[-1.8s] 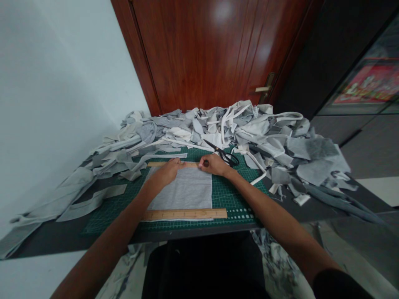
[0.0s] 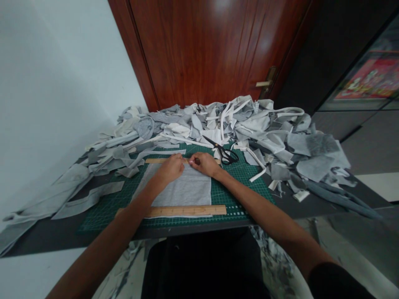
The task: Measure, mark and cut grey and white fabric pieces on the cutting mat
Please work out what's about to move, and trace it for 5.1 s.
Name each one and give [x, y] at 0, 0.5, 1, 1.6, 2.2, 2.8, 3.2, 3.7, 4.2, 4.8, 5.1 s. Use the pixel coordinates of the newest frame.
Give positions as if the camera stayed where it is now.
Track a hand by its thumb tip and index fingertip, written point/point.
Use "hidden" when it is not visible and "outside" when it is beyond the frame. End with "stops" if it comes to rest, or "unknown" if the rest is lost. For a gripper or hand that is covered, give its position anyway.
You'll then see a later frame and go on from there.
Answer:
pink tailor's chalk: [190, 162] [201, 163] [208, 164] [194, 164] [185, 162] [173, 164] [196, 165] [193, 164] [171, 164] [202, 165] [194, 161]
left hand: [181, 164]/[185, 167] [181, 164]/[185, 165] [181, 164]/[185, 165] [175, 162]/[180, 162] [167, 163]/[170, 164] [168, 163]/[172, 165] [166, 164]/[171, 165] [166, 164]/[172, 164] [168, 164]/[171, 165] [166, 164]/[171, 164] [163, 164]/[171, 163]
right hand: [192, 163]/[191, 164] [203, 163]/[203, 164] [210, 164]/[210, 164] [193, 163]/[196, 164] [185, 162]/[185, 164] [176, 164]/[174, 165] [198, 165]/[197, 166] [193, 164]/[194, 165] [173, 165]/[172, 166] [202, 166]/[203, 167] [193, 162]/[195, 163]

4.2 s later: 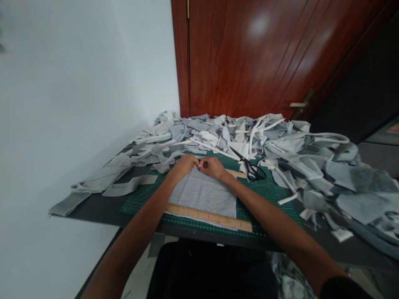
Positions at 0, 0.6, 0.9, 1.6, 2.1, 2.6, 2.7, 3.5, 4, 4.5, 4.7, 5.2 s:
pink tailor's chalk: [199, 167] [228, 174] [222, 169] [191, 164] [211, 169] [217, 170] [210, 168] [213, 170] [233, 175] [236, 165] [224, 157] [187, 163]
left hand: [195, 166]/[198, 168] [193, 166]/[197, 167] [191, 166]/[198, 166] [190, 164]/[195, 154] [190, 166]/[194, 164] [189, 165]/[194, 165] [189, 165]/[194, 165] [188, 165]/[194, 165] [188, 165]/[194, 165] [199, 169]/[207, 166] [218, 178]/[219, 173] [224, 184]/[222, 173]
right hand: [200, 169]/[199, 169] [229, 175]/[229, 176] [221, 169]/[222, 170] [191, 166]/[190, 166] [214, 171]/[212, 172] [217, 170]/[217, 172] [210, 168]/[209, 170] [215, 171]/[213, 172] [234, 175]/[234, 177] [234, 167]/[236, 169] [222, 158]/[223, 160] [188, 164]/[187, 164]

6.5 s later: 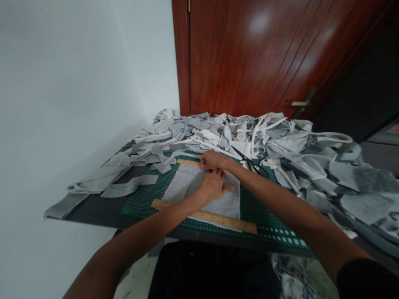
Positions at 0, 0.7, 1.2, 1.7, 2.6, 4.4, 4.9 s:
pink tailor's chalk: [202, 167] [196, 165] [189, 164] [178, 162] [223, 151] stops
black scissors: [249, 163] [249, 163] [249, 163] [249, 163] [250, 162] [280, 168] [296, 189]
right hand: [205, 168]/[203, 168] [199, 166]/[197, 168] [192, 165]/[190, 166] [182, 162]/[180, 165] [237, 149]/[235, 147] [279, 176]/[280, 180] [311, 204]/[306, 202]

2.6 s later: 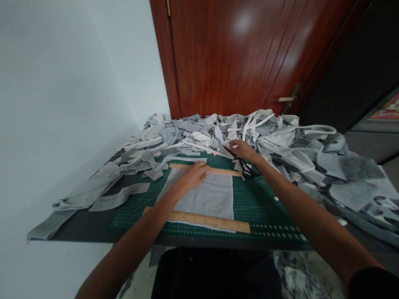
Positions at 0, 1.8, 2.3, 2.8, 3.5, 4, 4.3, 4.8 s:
black scissors: [241, 162] [267, 165] [285, 184] [290, 178] [295, 171] [293, 179] [281, 183] [267, 177]
small white fabric scrap: [238, 166] [238, 166] [238, 166] [251, 164] [268, 161] stops
left hand: [206, 173]/[210, 172] [196, 167]/[201, 169] stops
right hand: [229, 149]/[227, 147] [270, 173]/[271, 177] [302, 198]/[297, 196] unknown

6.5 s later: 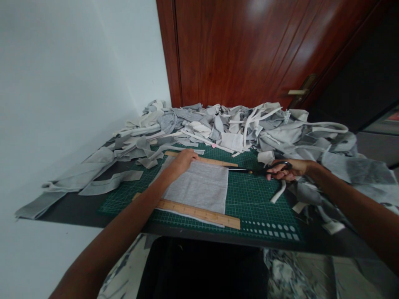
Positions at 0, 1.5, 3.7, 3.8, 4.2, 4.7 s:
black scissors: [259, 171] [258, 169] hidden [250, 169] stops

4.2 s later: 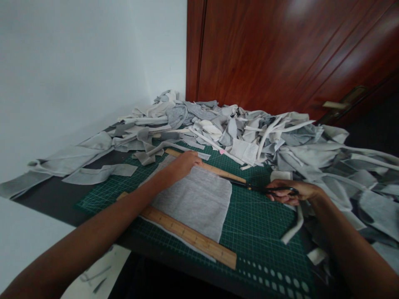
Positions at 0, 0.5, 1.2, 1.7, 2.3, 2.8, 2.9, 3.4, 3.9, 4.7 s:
black scissors: [259, 189] [259, 189] [259, 189] [259, 189] [252, 188] [251, 189] [250, 187] [247, 185] stops

